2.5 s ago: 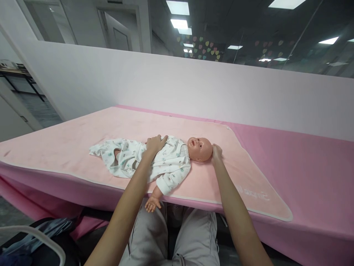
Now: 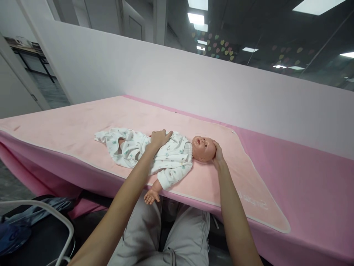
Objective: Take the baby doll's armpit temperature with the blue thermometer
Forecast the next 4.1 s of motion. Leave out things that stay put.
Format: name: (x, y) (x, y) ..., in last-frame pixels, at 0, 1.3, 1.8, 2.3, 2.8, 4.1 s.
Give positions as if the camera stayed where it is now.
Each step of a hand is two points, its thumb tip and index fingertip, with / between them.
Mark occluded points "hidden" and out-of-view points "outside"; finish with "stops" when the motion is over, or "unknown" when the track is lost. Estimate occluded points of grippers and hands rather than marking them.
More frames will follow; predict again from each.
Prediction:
right hand: (213, 140)/(205, 140) (213, 140)/(209, 138) (216, 142)/(213, 141) (208, 140)/(206, 137) (214, 140)/(203, 141) (208, 139)/(210, 137)

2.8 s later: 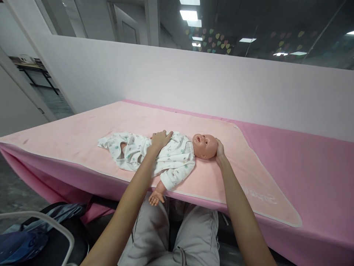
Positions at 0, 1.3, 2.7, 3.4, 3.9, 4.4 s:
left hand: (172, 133)/(166, 136) (172, 132)/(167, 136) (172, 132)/(166, 136) (172, 133)/(166, 136) (170, 132)/(166, 136) (182, 143)/(183, 140)
right hand: (215, 137)/(204, 138) (209, 136)/(210, 134) (208, 139)/(205, 136) (212, 137)/(208, 137) (215, 138)/(208, 139) (217, 141)/(212, 142)

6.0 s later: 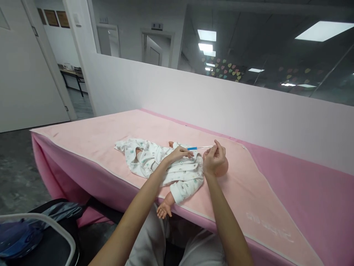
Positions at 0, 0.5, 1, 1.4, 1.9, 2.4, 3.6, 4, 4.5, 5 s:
blue-capped glass thermometer: (200, 148) (195, 144) (220, 189) (219, 187) (217, 184) stops
left hand: (192, 153)/(192, 157) (180, 137)/(187, 143) (197, 161)/(198, 160) (197, 158)/(198, 157) (195, 156)/(196, 156) (194, 160)/(196, 151) (192, 158)/(197, 152) (191, 156)/(196, 154) (179, 158)/(182, 156) (178, 164)/(182, 161)
right hand: (217, 146)/(213, 140) (211, 147)/(210, 143) (226, 199)/(225, 198) (204, 173)/(199, 167) (195, 159)/(192, 157) (194, 159)/(192, 160) (195, 160)/(191, 158) (194, 160)/(191, 158) (185, 163)/(180, 161) (185, 163)/(182, 163)

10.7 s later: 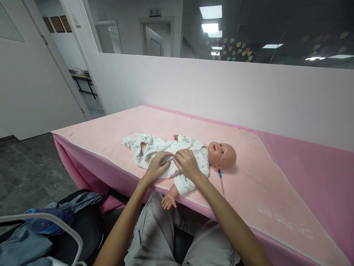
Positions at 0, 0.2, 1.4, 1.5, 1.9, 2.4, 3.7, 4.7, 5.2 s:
blue-capped glass thermometer: (222, 183) (222, 183) (222, 183) (222, 183) (222, 183) (222, 183) (218, 179) (285, 171) (228, 183)
right hand: (174, 159)/(173, 158) (175, 158)/(175, 158) (177, 157)/(176, 156) (177, 157)/(175, 156) (177, 157)/(176, 158) (177, 156)/(178, 158) (223, 176)/(222, 181) (255, 160)/(242, 181) (219, 166)/(219, 160)

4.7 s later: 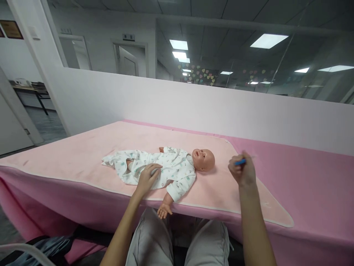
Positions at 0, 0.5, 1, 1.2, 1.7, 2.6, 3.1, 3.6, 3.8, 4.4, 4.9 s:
blue-capped glass thermometer: (243, 160) (211, 179) (211, 163) (195, 175) (213, 167) (212, 158) (200, 169) (200, 166) (200, 164) (219, 180) (202, 178)
right hand: (226, 157)/(220, 174) (203, 167)/(202, 162) (200, 167)/(200, 160) (195, 167)/(194, 162) (202, 165)/(199, 162) (200, 156)/(205, 168) (193, 164)/(195, 168) unknown

